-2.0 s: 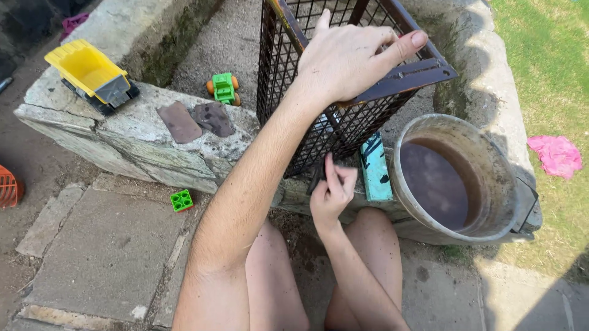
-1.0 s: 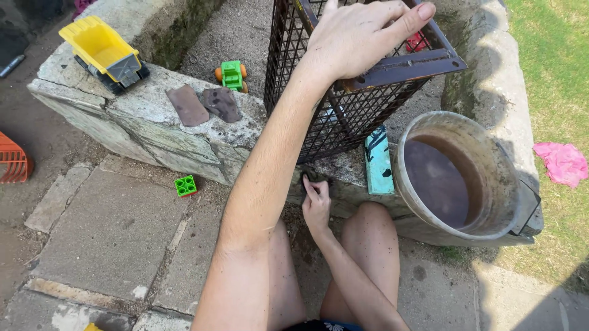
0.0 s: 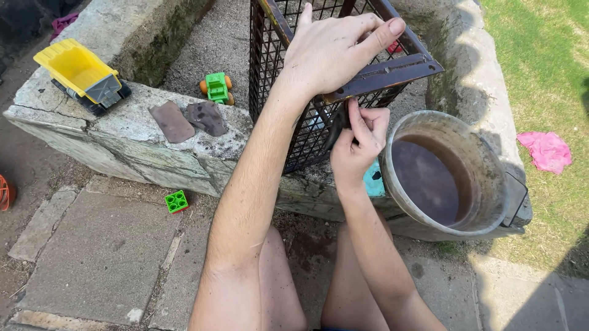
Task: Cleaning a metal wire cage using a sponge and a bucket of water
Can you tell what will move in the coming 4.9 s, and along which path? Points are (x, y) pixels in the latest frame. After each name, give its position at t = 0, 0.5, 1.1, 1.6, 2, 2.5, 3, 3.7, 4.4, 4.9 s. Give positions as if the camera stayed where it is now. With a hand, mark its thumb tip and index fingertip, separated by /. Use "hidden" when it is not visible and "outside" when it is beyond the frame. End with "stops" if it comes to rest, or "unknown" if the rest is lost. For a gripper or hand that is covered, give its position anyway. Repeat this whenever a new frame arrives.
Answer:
dark scouring pad: (337, 126) (328, 164) (326, 162) (310, 183) (309, 167) (310, 162) (315, 173) (306, 171) (341, 127) (343, 153)
left hand: (399, 25)/(381, 53) (403, 56)/(381, 57) stops
right hand: (359, 126)/(351, 100) (345, 159)/(339, 143) (342, 166)/(337, 146) (322, 183)/(314, 165) (319, 164)/(314, 151) (326, 165)/(321, 142) (331, 176)/(330, 156) (319, 169)/(316, 150) (359, 132)/(356, 103) (360, 153)/(363, 127)

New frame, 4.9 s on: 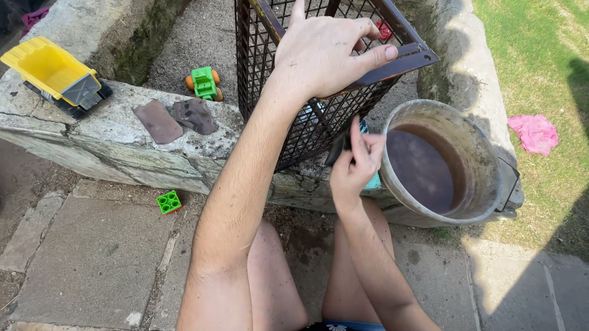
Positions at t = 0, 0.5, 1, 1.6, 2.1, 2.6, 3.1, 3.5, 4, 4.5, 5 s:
brown metal wire cage: (318, 67) (317, 65) (316, 63) (323, 55) (333, 55) (341, 57) (342, 59) (342, 57) (340, 56) (337, 51) (330, 54)
dark scouring pad: (338, 147) (308, 170) (310, 158) (314, 158) (338, 140) (323, 170) (310, 166) (366, 120) (325, 159) (357, 140) (333, 104)
left hand: (397, 48)/(376, 44) (395, 54)/(372, 45) (395, 50)/(375, 40) (395, 54)/(375, 42) (392, 57)/(372, 41) (393, 71)/(372, 49) (394, 71)/(372, 47) (393, 73)/(371, 49) (359, 88)/(379, 53) (342, 66)/(371, 43) (359, 78)/(365, 43)
right hand: (355, 146)/(358, 120) (320, 171)/(315, 148) (322, 159)/(324, 134) (324, 161)/(325, 136) (351, 135)/(357, 117) (331, 175)/(331, 151) (319, 173)/(319, 147) (374, 135)/(386, 101) (329, 163)/(325, 143) (368, 129)/(380, 112) (345, 106)/(344, 81)

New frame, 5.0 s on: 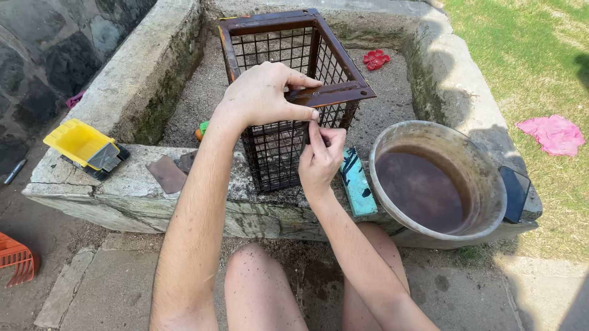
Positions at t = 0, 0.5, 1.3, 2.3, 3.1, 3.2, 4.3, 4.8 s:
dark scouring pad: (308, 138) (314, 134) (307, 170) (305, 163) (303, 192) (311, 205) (321, 201) (429, 174)
right hand: (321, 138)/(313, 118) (328, 137)/(320, 111) (314, 177)/(306, 156) (317, 160)/(312, 143) (314, 196)/(303, 174) (320, 202)/(313, 182) (324, 209)/(318, 194) (437, 175)/(423, 170)

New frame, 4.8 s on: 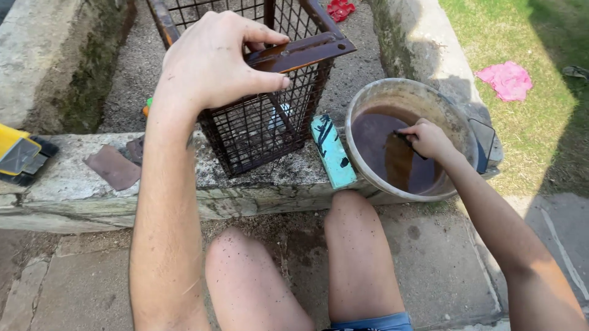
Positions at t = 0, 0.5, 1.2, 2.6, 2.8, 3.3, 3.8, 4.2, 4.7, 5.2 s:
dark scouring pad: (403, 137) (410, 141) (295, 108) (296, 150) (316, 91) (313, 92) (314, 105) (301, 142) (297, 135) (305, 131)
right hand: (411, 137)/(397, 133) (405, 139)/(402, 144) (289, 100)/(290, 96) (309, 142)/(295, 132) (327, 94)/(313, 76) (328, 94)/(314, 75) (332, 100)/(318, 81) (315, 139)/(299, 126) (302, 131)/(299, 118) (316, 124)/(313, 109)

